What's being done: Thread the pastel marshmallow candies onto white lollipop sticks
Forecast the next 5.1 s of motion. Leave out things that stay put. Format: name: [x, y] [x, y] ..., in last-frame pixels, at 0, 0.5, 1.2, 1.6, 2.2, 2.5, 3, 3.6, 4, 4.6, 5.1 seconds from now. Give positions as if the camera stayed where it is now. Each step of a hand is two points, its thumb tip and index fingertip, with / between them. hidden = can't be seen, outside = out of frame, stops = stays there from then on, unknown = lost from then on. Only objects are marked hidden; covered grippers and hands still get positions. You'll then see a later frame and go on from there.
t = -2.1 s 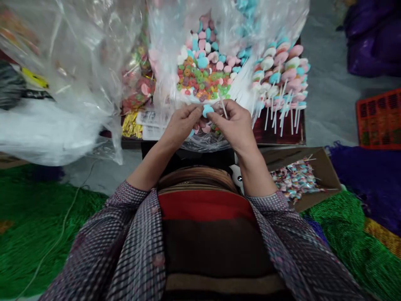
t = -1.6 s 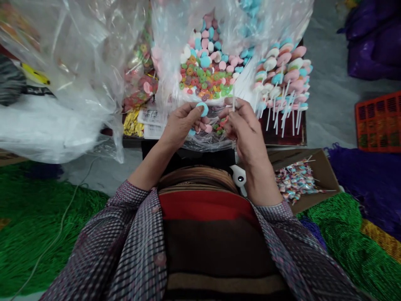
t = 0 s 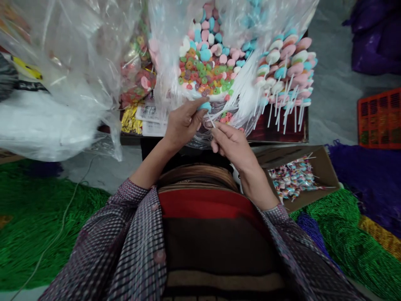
white lollipop stick: [212, 124] [221, 102] [218, 96] [219, 91] [215, 120] [226, 112] [215, 115] [216, 118] [209, 119] [230, 123] [230, 124]
blue marshmallow pair: [206, 107] [223, 112] [222, 103] [221, 101] [220, 128] [228, 119] [221, 122] [222, 126] [216, 128] [229, 117] [231, 120]
pink marshmallow pair: hidden [208, 125] [214, 116] [210, 117] [202, 108] [188, 102] [196, 123] stops
red gummy rings: hidden hidden hidden hidden hidden hidden hidden hidden [201, 106] [228, 110] [229, 113]
left hand: [207, 111]/[208, 101] [205, 114]/[210, 107] [203, 113]/[200, 114] [210, 113]/[213, 112] [201, 104]/[203, 102] [188, 96]/[190, 96] [187, 111]/[190, 108] [196, 121]/[197, 120] [202, 104]/[199, 105] [209, 115]/[207, 114] [204, 120]/[200, 122]
right hand: [210, 127]/[203, 132] [220, 118]/[216, 131] [210, 115]/[213, 118] [206, 113]/[211, 116] [221, 134]/[211, 141] [224, 128]/[216, 135] [221, 127]/[220, 139] [222, 130]/[218, 141] [217, 135]/[213, 144] [228, 122]/[218, 131] [231, 126]/[222, 136]

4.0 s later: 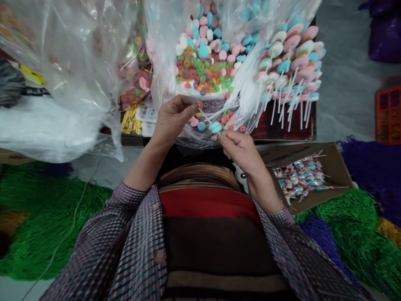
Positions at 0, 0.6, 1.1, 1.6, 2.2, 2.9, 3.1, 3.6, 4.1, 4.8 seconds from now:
white lollipop stick: [207, 119] [229, 122] [230, 123] [209, 118] [209, 119] [211, 129] [211, 129] [228, 90] [215, 91] [209, 120]
blue marshmallow pair: [215, 127] [228, 116] [230, 119] [215, 127] [215, 127] [205, 124] [205, 124] [230, 102] [220, 106] [215, 130]
red gummy rings: [199, 105] [226, 108] [228, 112] [202, 105] [203, 105] [199, 121] [199, 121] [228, 93] [216, 98] [211, 124]
blue marshmallow: [201, 126] [201, 126] [201, 126] [201, 126] [201, 126] [208, 119] [210, 118] [215, 113] [208, 116] [195, 109]
left hand: [200, 103]/[197, 105] [208, 114]/[207, 113] [204, 119]/[200, 121] [198, 96]/[196, 99] [202, 100]/[202, 101] [195, 123]/[192, 127] [196, 124]/[193, 126] [200, 121]/[203, 117] [207, 114]/[207, 113] [195, 104]/[194, 96]
right hand: [216, 134]/[212, 144] [227, 121]/[218, 130] [230, 125]/[222, 135] [215, 134]/[212, 144] [215, 135]/[211, 144] [204, 128]/[202, 127] [205, 130]/[204, 129] [213, 111]/[213, 113] [205, 116]/[209, 113] [215, 137]/[208, 142]

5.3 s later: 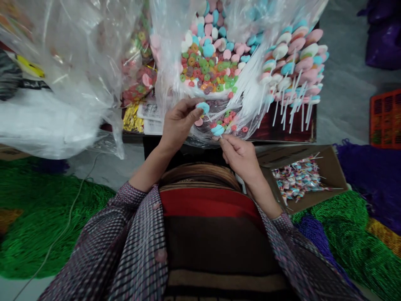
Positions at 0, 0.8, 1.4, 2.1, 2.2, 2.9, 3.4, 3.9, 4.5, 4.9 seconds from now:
white lollipop stick: [214, 122] [215, 132] [245, 114] [237, 119] [237, 119] [221, 129] [235, 125] [254, 120] [251, 117] [249, 118]
blue marshmallow pair: [217, 130] [213, 125] [245, 107] [236, 113] [237, 112] [218, 123] [232, 119] [255, 113] [252, 110] [249, 111]
red gummy rings: [214, 125] [230, 112] [245, 100] [235, 105] [236, 106] [215, 118] [231, 112] [255, 106] [253, 102] [249, 103]
blue marshmallow: [203, 108] [210, 113] [246, 93] [235, 100] [236, 99] [212, 113] [228, 107] [254, 99] [253, 96] [249, 98]
pink marshmallow: [204, 113] [225, 100] [246, 87] [234, 94] [235, 93] [209, 109] [227, 102] [254, 93] [254, 90] [250, 91]
left hand: [204, 107]/[202, 101] [205, 117]/[212, 108] [190, 98]/[194, 87] [204, 109]/[197, 114] [202, 109]/[195, 114] [201, 99]/[201, 101] [202, 103]/[200, 103] [207, 113]/[202, 114] [223, 114]/[224, 110] [204, 106]/[205, 111]
right hand: [218, 139]/[211, 145] [212, 129]/[207, 141] [240, 114]/[232, 122] [237, 116]/[228, 124] [238, 117]/[228, 125] [220, 126]/[219, 141] [233, 122]/[228, 134] [257, 116]/[245, 127] [253, 113]/[240, 122] [251, 115]/[239, 124]

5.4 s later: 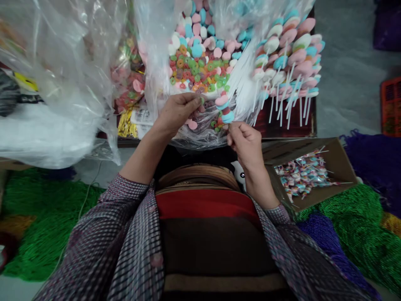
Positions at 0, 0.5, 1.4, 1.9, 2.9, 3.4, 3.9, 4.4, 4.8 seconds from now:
white lollipop stick: [230, 124] [220, 129] [236, 125] [225, 128] [214, 130] [208, 129] [232, 116] [203, 115] [204, 118]
blue marshmallow pair: [228, 117] [217, 124] [235, 118] [221, 122] [212, 123] [207, 121] [233, 106] [194, 109] [196, 111]
red gummy rings: [226, 110] [214, 118] [234, 110] [219, 116] [209, 117] [221, 108] [233, 98] [189, 107] [190, 107]
blue marshmallow: [223, 105] [212, 113] [234, 104] [217, 111] [208, 111] [205, 110] [233, 91] [184, 104] [187, 103]
pink marshmallow: [221, 100] [210, 109] [233, 98] [215, 107] [206, 107] [205, 105] [233, 85] [180, 101] [183, 100]
green gummy ring: [202, 100] [206, 102] [232, 92] [212, 101] hidden hidden [232, 80] hidden hidden
left hand: [204, 99]/[202, 106] [209, 99]/[204, 100] [209, 102]/[206, 107] [211, 94]/[205, 97] [198, 77]/[210, 97] [194, 81]/[201, 102] [180, 86]/[188, 85] [190, 120]/[190, 121] [189, 121]/[189, 122]
right hand: [229, 121]/[224, 132] [220, 127]/[217, 140] [232, 124]/[230, 127] [221, 127]/[218, 133] [213, 129]/[210, 140] [207, 134]/[200, 133] [225, 119]/[220, 123] [198, 115]/[196, 111] [197, 119]/[194, 117]

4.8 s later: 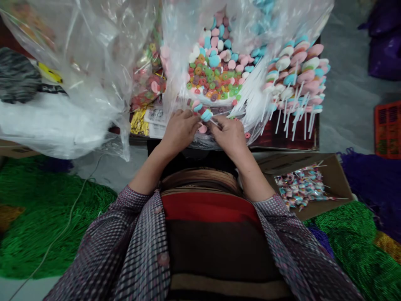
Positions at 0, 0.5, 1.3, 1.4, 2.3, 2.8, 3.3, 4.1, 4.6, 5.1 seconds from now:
white lollipop stick: [214, 122] [217, 124] [226, 117] [228, 117] [230, 126] [226, 140] [221, 138] [290, 96] [312, 66] hidden
blue marshmallow pair: [207, 115] [212, 116] [225, 107] [228, 106] [228, 118] [222, 133] [217, 132] [293, 81] [311, 54] hidden
pink marshmallow pair: [202, 129] [207, 124] [212, 118] [212, 121] [205, 112] [206, 107] [207, 111] [305, 37] hidden hidden
red gummy rings: [202, 110] [208, 110] [223, 99] [227, 98] [225, 110] [218, 128] [215, 126] hidden hidden hidden
blue marshmallow: [199, 107] [205, 105] [223, 91] [227, 90] [224, 104] [215, 123] [212, 122] [297, 62] hidden hidden
pink marshmallow: [195, 104] [202, 102] [222, 86] [227, 85] [221, 100] [213, 119] [210, 118] hidden hidden hidden
left hand: [199, 124]/[198, 125] [203, 121]/[199, 121] [218, 122]/[211, 119] [217, 124]/[213, 119] [208, 106]/[207, 110] [204, 105]/[207, 102] [203, 114]/[209, 105] [199, 111]/[195, 84] [192, 108]/[191, 92] [196, 111]/[198, 102]
right hand: [207, 123]/[204, 121] [209, 124]/[210, 125] [218, 113]/[214, 119] [218, 113]/[214, 123] [229, 127]/[218, 130] [225, 144]/[216, 142] [219, 139]/[211, 147] [285, 104]/[268, 108] [310, 71]/[311, 62] [252, 94]/[242, 96]

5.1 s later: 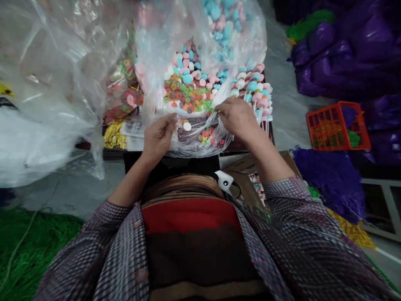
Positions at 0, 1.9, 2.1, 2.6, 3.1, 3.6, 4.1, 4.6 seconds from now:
white lollipop stick: hidden hidden hidden [193, 72] [202, 74] [199, 109] [198, 120] [205, 149]
pink marshmallow pair: hidden hidden hidden hidden [195, 75] [193, 115] [187, 118] [184, 121]
left hand: [175, 123]/[176, 115] [184, 125]/[186, 124] [185, 127]/[187, 126] [187, 128]/[188, 129] [185, 118]/[189, 122] [189, 112]/[189, 117] [185, 110]/[186, 117] [184, 114]/[185, 120]
right hand: [221, 108]/[214, 109] [203, 81]/[203, 73] [203, 78]/[204, 72] [197, 77]/[192, 76] [194, 87]/[197, 90] [193, 112]/[191, 111] [191, 121]/[181, 121] [198, 132]/[190, 134]

